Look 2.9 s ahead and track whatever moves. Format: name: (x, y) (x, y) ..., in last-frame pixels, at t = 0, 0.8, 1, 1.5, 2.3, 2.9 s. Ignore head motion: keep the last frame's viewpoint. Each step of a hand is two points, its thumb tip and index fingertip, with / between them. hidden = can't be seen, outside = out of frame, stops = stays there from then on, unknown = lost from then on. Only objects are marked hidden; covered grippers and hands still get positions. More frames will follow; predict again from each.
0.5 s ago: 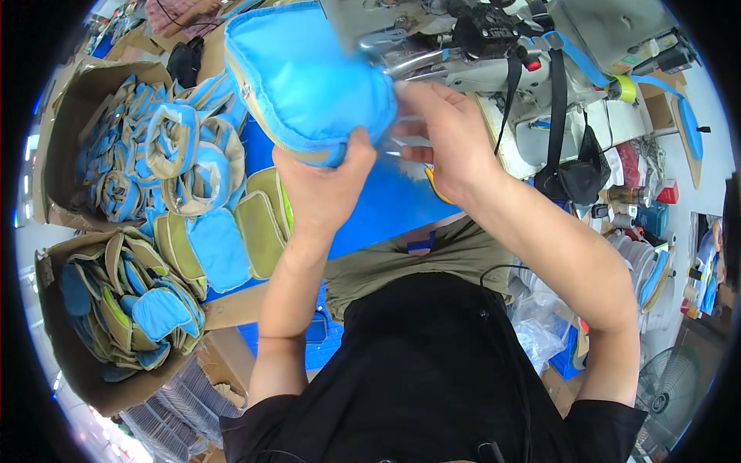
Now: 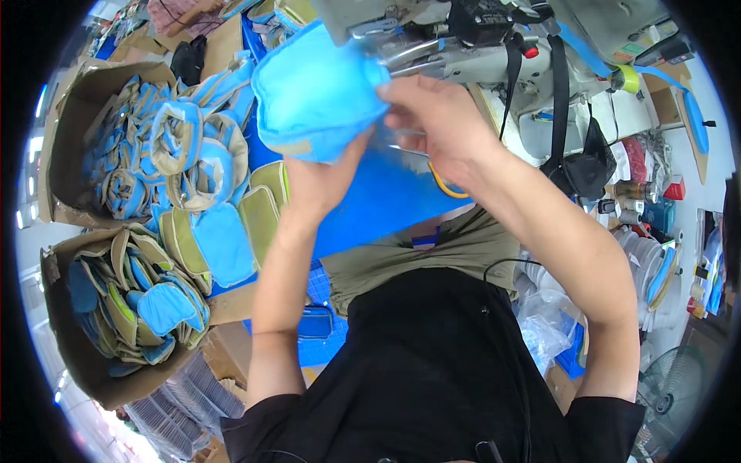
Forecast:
left hand: (364, 130)/(351, 105) (339, 97)/(366, 97) (338, 99)/(351, 102) (346, 100)/(360, 99) (367, 112)/(353, 86) (369, 103)/(351, 73)
right hand: (383, 90)/(384, 98) (382, 95)/(386, 96) (403, 83)/(390, 95) (396, 82)/(383, 95) (382, 89)/(381, 95) (378, 82)/(378, 90)

